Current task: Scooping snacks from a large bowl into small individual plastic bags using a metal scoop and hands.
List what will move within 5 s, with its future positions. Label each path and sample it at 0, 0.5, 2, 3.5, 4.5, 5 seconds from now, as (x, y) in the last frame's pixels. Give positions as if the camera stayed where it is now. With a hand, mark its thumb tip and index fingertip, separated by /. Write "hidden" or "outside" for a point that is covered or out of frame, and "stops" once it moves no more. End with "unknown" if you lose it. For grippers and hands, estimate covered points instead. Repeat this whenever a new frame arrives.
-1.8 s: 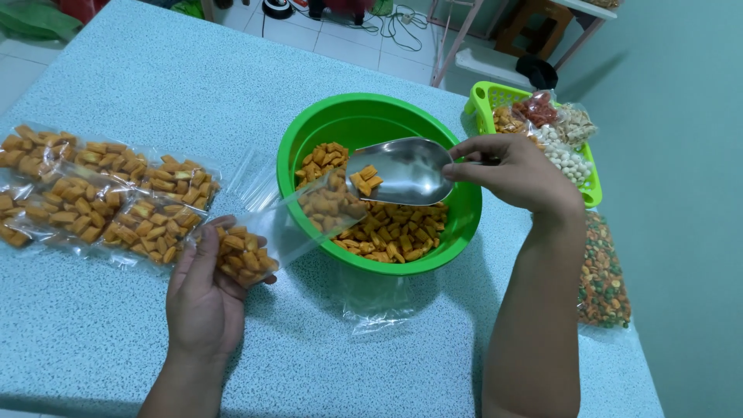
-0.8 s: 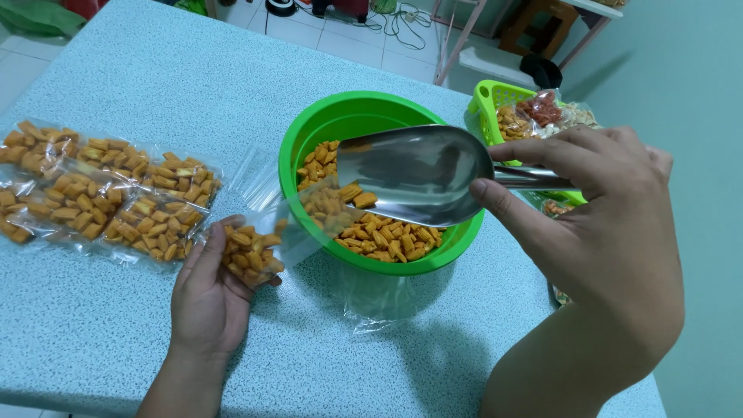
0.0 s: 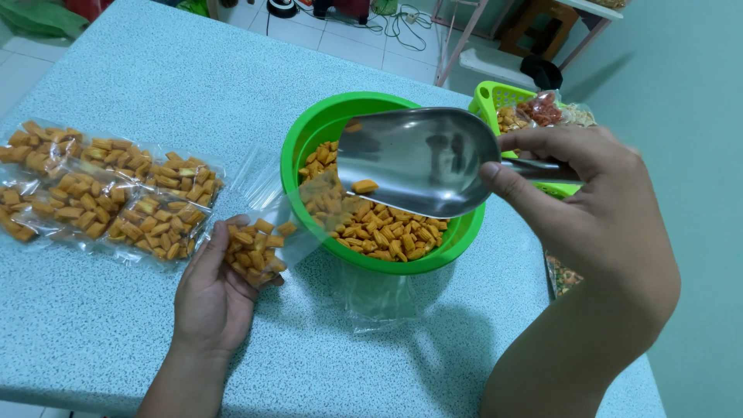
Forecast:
metal scoop: (425, 161) (385, 182) stops
small clear bag of orange snacks: (258, 246) (246, 221) (372, 169) (333, 199) (339, 150) (183, 119)
left hand: (218, 226)/(247, 222) (221, 238)/(235, 198) (371, 190)/(367, 149) (322, 182)/(320, 185) (326, 163)/(322, 132) (175, 137)/(154, 99)
right hand: (486, 175)/(498, 142) (415, 177)/(426, 183) (385, 173)/(370, 155) (368, 165)/(376, 153) (352, 176)/(349, 154) (399, 165)/(395, 120)

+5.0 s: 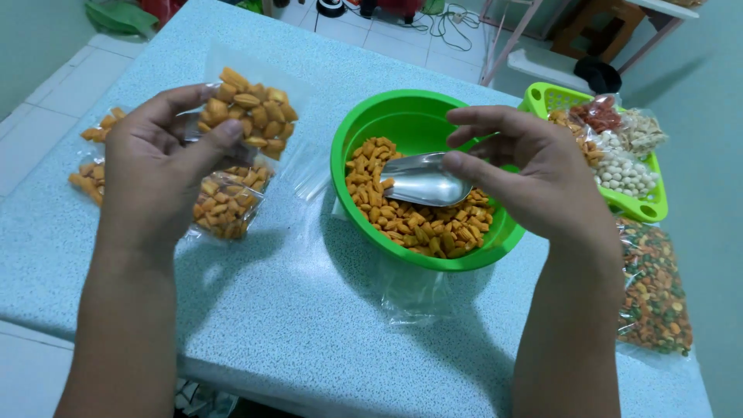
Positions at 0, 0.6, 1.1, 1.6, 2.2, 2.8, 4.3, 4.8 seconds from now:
small clear bag of orange snacks: (248, 111) (19, 142) (94, 168) stops
empty clear plastic bag: hidden hidden hidden hidden hidden (313, 115) (392, 138) (394, 144)
left hand: (240, 127)/(225, 92) (20, 154)/outside (79, 167)/(71, 161) (54, 160)/(6, 147) (324, 187)/(307, 191) (303, 114)/(301, 109) (350, 130)/(338, 109) (341, 117)/(299, 63)
right hand: (449, 164)/(447, 119) (500, 158)/(501, 121) (484, 170)/(485, 140) (476, 171)/(481, 145) (493, 181)/(504, 151) (499, 188)/(508, 156) (450, 124)/(446, 85) (456, 116)/(463, 74)

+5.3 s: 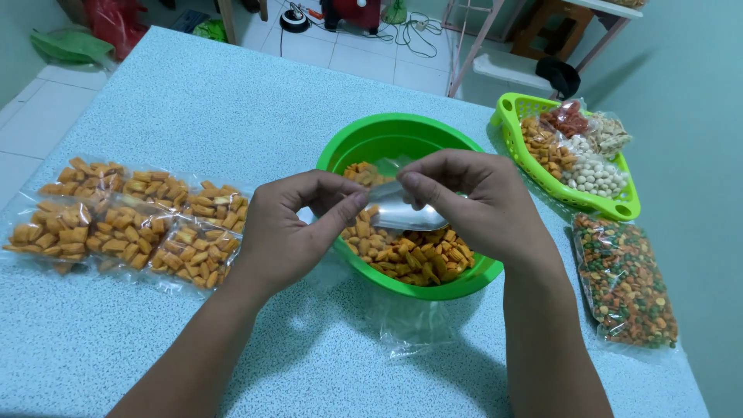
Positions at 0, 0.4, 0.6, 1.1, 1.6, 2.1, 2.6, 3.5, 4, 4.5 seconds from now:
empty clear plastic bag: (374, 215) (367, 239) (354, 247) (352, 255) (360, 248) (355, 254) (354, 257) (354, 252) (348, 255) (347, 257)
left hand: (364, 201)/(363, 197) (371, 211)/(374, 198) (368, 203)/(362, 206) (366, 202)/(358, 205) (376, 221)/(381, 206) (379, 224)/(378, 218) (380, 222)/(379, 214) (376, 218)/(379, 211) (374, 220)/(377, 214) (374, 215)/(378, 207)
right hand: (406, 180)/(401, 183) (388, 207)/(386, 209) (390, 199)/(393, 195) (389, 204)/(398, 195) (391, 205)/(393, 200) (387, 224)/(392, 211) (387, 224)/(388, 212) (385, 217)/(383, 203) (388, 218)/(385, 199) (390, 217)/(387, 207)

